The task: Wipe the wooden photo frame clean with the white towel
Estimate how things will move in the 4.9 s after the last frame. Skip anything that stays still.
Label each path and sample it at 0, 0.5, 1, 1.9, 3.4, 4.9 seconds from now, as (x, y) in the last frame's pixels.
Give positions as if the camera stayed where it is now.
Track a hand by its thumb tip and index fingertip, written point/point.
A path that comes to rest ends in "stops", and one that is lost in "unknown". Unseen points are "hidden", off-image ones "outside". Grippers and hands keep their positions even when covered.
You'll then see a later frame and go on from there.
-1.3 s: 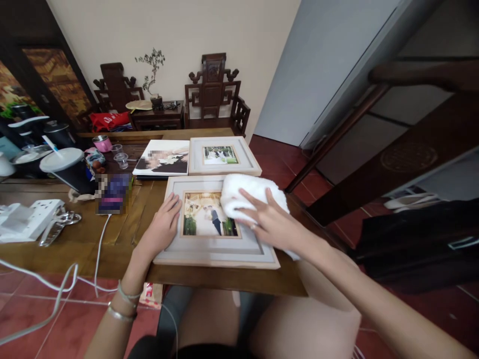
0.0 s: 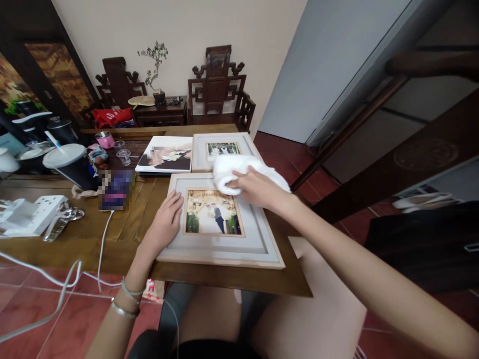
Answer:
white towel: (245, 175) (270, 222) (266, 227) (247, 246) (223, 194) (236, 225)
right hand: (248, 190)/(223, 189) (275, 243)/(244, 241) (276, 259)/(238, 250) (252, 289)/(220, 273) (217, 218)/(196, 212) (225, 260)/(204, 257)

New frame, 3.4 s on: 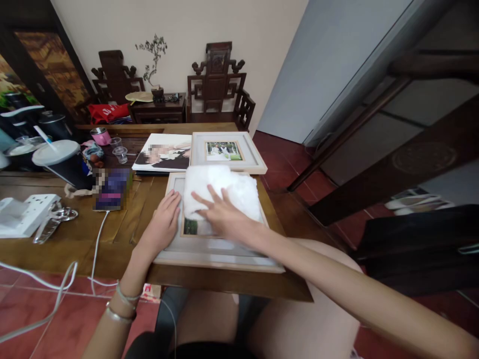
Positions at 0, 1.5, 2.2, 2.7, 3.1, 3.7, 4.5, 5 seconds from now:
white towel: (223, 195) (236, 228) (243, 169) (233, 175) (262, 221) (238, 178) (238, 181) (237, 244)
right hand: (216, 221)/(195, 214) (225, 266)/(202, 262) (244, 196)/(222, 191) (228, 191)/(212, 191) (270, 250)/(238, 246) (226, 203)/(218, 195) (237, 207)/(218, 195) (244, 284)/(206, 267)

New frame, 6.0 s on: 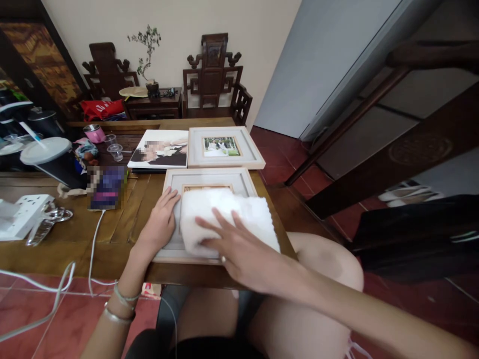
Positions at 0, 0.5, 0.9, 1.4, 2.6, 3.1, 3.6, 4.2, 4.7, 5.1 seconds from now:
white towel: (227, 221) (208, 199) (260, 229) (259, 232) (208, 205) (231, 157) (225, 169) (254, 196) (218, 176) (262, 188)
left hand: (172, 209)/(182, 197) (176, 202)/(176, 184) (180, 206)/(182, 196) (180, 207)/(182, 196) (184, 209)/(189, 191) (183, 212)/(190, 198) (184, 210)/(189, 198) (169, 212)/(187, 196) (169, 212)/(185, 198) (169, 211)/(183, 196)
right hand: (233, 251)/(199, 240) (201, 226)/(178, 221) (264, 264)/(224, 261) (248, 270)/(218, 257) (193, 239)/(177, 227) (235, 183)/(207, 174) (221, 186)/(204, 185) (254, 215)/(229, 207) (205, 192)/(195, 188) (268, 212)/(240, 207)

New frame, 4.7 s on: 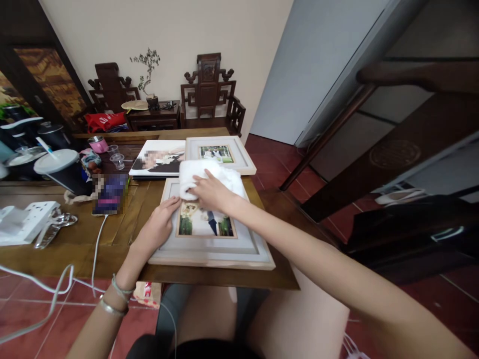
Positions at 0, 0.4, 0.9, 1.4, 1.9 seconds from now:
white towel: (212, 182) (250, 192) (243, 189) (233, 249) (228, 186)
left hand: (167, 215)/(182, 202) (168, 214)/(180, 201) (176, 212)/(182, 202) stops
right hand: (200, 197)/(191, 194) (255, 213)/(231, 210) (254, 213)/(225, 203) (249, 291)/(205, 278) (226, 209)/(204, 202)

